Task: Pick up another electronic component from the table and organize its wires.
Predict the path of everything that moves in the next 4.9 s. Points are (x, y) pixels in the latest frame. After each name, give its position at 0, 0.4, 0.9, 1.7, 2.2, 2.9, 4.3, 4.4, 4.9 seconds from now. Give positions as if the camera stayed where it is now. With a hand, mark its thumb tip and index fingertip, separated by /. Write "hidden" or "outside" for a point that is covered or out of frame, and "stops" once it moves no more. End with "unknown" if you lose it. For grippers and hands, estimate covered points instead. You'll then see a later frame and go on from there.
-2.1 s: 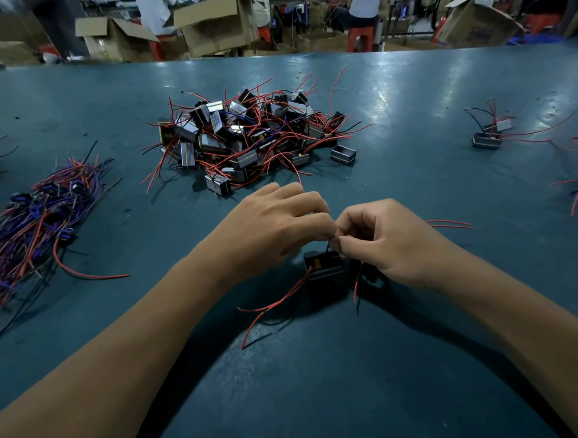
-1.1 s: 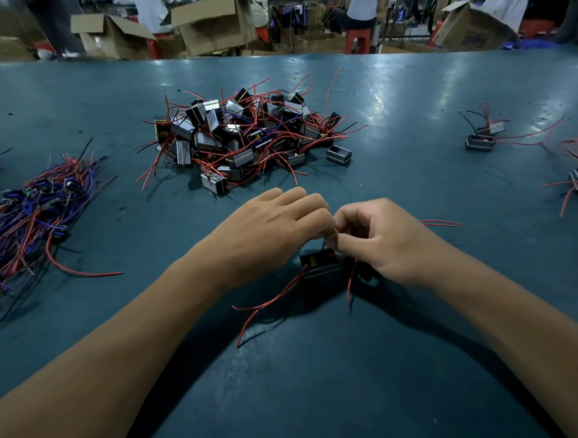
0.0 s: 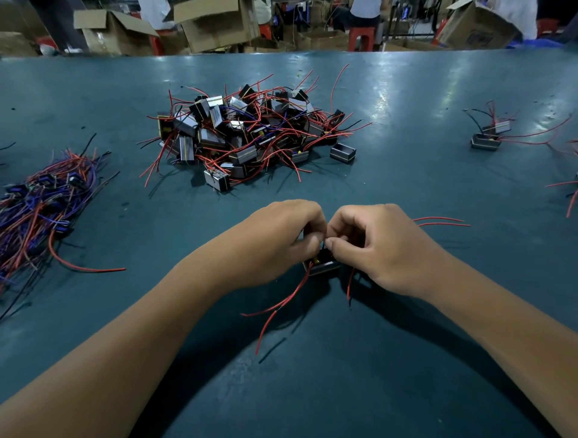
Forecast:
black box component with red wires: (322, 262) (319, 261) (324, 265) (321, 264) (319, 264) (329, 273) (310, 252) (312, 252) (321, 235)
black box component with red wires: hidden hidden hidden hidden hidden hidden (363, 256) (371, 247) (374, 232)
left hand: (318, 234)/(320, 237) (316, 235)/(310, 247) (321, 228)/(314, 235) (318, 240)/(320, 244) (313, 243)/(306, 252) (322, 236)/(312, 243) (315, 241)/(316, 238) (312, 240)/(316, 234) (330, 233)/(341, 225)
right hand: (327, 241)/(333, 248) (324, 241)/(328, 246) (328, 239)/(335, 247) (328, 243)/(332, 248) (326, 245)/(330, 247) (331, 245)/(337, 252) (342, 227)/(335, 227) (361, 225)/(339, 222) (353, 248)/(344, 232)

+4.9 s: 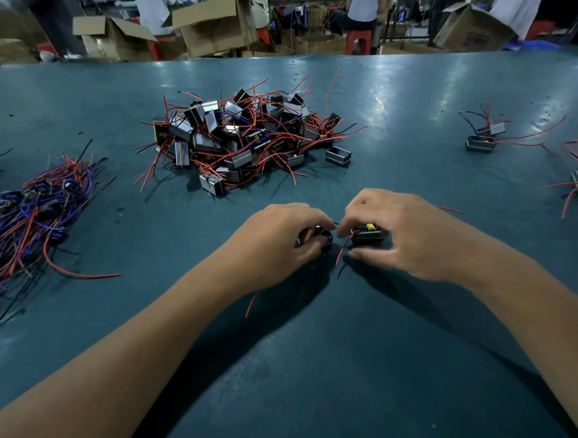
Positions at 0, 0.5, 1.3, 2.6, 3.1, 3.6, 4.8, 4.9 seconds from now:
black box component with red wires: (315, 239) (310, 239) (310, 250) (311, 248) (313, 250) (313, 248) (323, 260) (323, 261)
black box component with red wires: (368, 236) (363, 249) (365, 239) (368, 256) (370, 261) (372, 269) (381, 282) (382, 282)
left hand: (324, 237)/(335, 229) (322, 241)/(324, 236) (321, 241)/(318, 242) (329, 227)/(328, 212) (328, 228)/(326, 232) (323, 222)/(318, 236) (330, 240)/(324, 243) (329, 242)/(326, 243)
right hand: (348, 251)/(338, 236) (342, 263)/(337, 246) (336, 233)/(340, 235) (347, 225)/(351, 234) (333, 236)/(337, 239) (330, 239)/(345, 244) (320, 234)/(341, 239) (323, 233)/(340, 240)

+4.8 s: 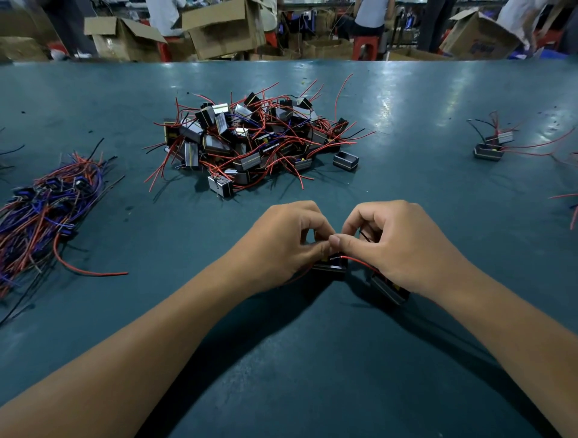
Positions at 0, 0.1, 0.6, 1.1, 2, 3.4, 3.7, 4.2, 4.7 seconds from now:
black box component with red wires: (389, 288) (390, 288) (387, 289) (386, 288) (387, 283) (372, 274) (372, 273) (369, 273) (367, 271)
left hand: (338, 245)/(332, 247) (337, 247)/(334, 248) (338, 251)/(338, 250) (340, 254)/(338, 256) (333, 249)/(330, 248) (341, 237)/(332, 243) (346, 237)/(330, 247) (343, 239)/(331, 250) (340, 240)/(335, 238)
right hand: (329, 239)/(350, 244) (331, 237)/(349, 245) (348, 241)/(355, 252) (350, 247)/(356, 256) (351, 240)/(355, 246) (339, 230)/(338, 234) (337, 230)/(337, 236) (335, 233)/(338, 242) (342, 228)/(343, 235)

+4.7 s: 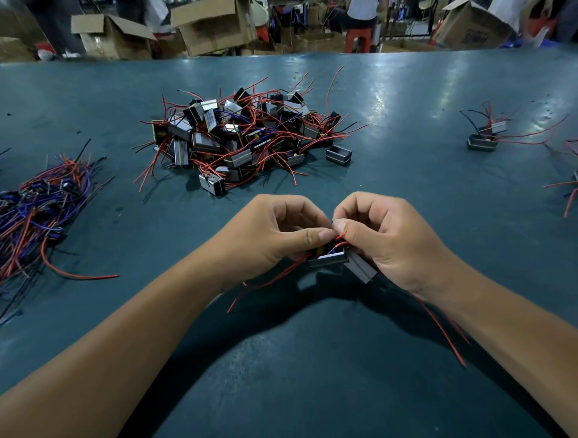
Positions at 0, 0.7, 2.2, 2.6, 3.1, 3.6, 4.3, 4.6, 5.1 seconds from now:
black box component with red wires: (327, 256) (332, 249) (332, 266) (337, 259) (335, 262) (336, 271) (332, 259) (328, 265) (334, 259)
black box component with red wires: (360, 266) (369, 261) (370, 277) (373, 272) (370, 277) (373, 283) (372, 276) (372, 272) (372, 267)
left hand: (332, 235)/(328, 234) (326, 222)/(329, 220) (327, 219)/(320, 220) (324, 220)/(328, 212) (324, 214)/(319, 216) (333, 222)/(332, 224) (333, 220)/(327, 239) (319, 234)/(317, 248) (325, 221)/(327, 214)
right hand: (334, 224)/(335, 231) (338, 218)/(339, 226) (330, 235)/(337, 242) (342, 224)/(342, 233) (336, 229)/(340, 237) (334, 238)/(342, 247) (329, 233)/(338, 238) (326, 238)/(332, 244) (337, 225)/(339, 232)

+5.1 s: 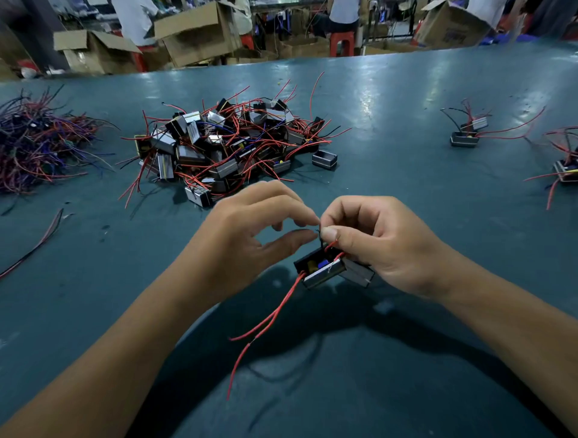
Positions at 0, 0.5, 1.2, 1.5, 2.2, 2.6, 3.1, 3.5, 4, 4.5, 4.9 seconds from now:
black box component with red wires: (320, 266) (318, 274) (316, 267) (310, 271) (324, 247) (323, 245) (324, 243) (321, 246) (294, 261) stops
black box component with red wires: (358, 273) (355, 279) hidden hidden (358, 257) (357, 257) (359, 255) (360, 259) (366, 257) (358, 250) (362, 244)
left hand: (310, 229)/(312, 222) (313, 223)/(310, 225) (310, 223)/(310, 245) (302, 233)/(302, 253) (306, 222)/(331, 219) (307, 221)/(332, 210) (303, 221)/(328, 216) (344, 266)/(332, 232) (307, 276)/(303, 255) (306, 257)/(311, 252) (314, 262)/(321, 252)
right hand: (321, 232)/(324, 239) (320, 236)/(323, 243) (316, 237)/(320, 245) (307, 243)/(313, 250) (324, 214)/(329, 223) (326, 213)/(328, 221) (327, 209)/(331, 219) (327, 216)/(330, 225) (326, 241)/(330, 245) (326, 266)/(327, 241) (327, 261)/(335, 248)

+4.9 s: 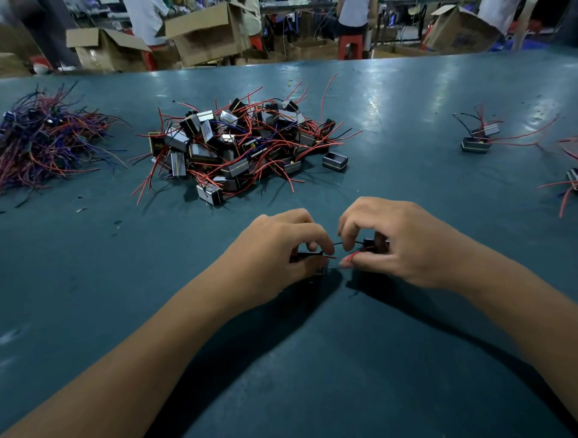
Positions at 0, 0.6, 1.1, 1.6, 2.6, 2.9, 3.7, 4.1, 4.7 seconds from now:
black box component with red wires: (309, 263) (313, 266) (316, 258) (317, 260) (318, 262) (325, 259) (326, 244) stops
black box component with red wires: (375, 247) (372, 274) (365, 270) (356, 266) (351, 262) (352, 257) (346, 253) stops
left hand: (326, 263)/(333, 253) (325, 250)/(325, 251) (325, 232)/(324, 237) (326, 231)/(324, 237) (337, 233)/(327, 238) (343, 236)/(330, 231) (332, 218)/(332, 218) stops
right hand: (339, 262)/(348, 250) (338, 235)/(347, 241) (340, 226)/(341, 232) (336, 227)/(334, 230) (333, 224)/(336, 234) (341, 221)/(341, 230) (346, 206)/(333, 204) (341, 212)/(337, 214) (338, 211)/(336, 213)

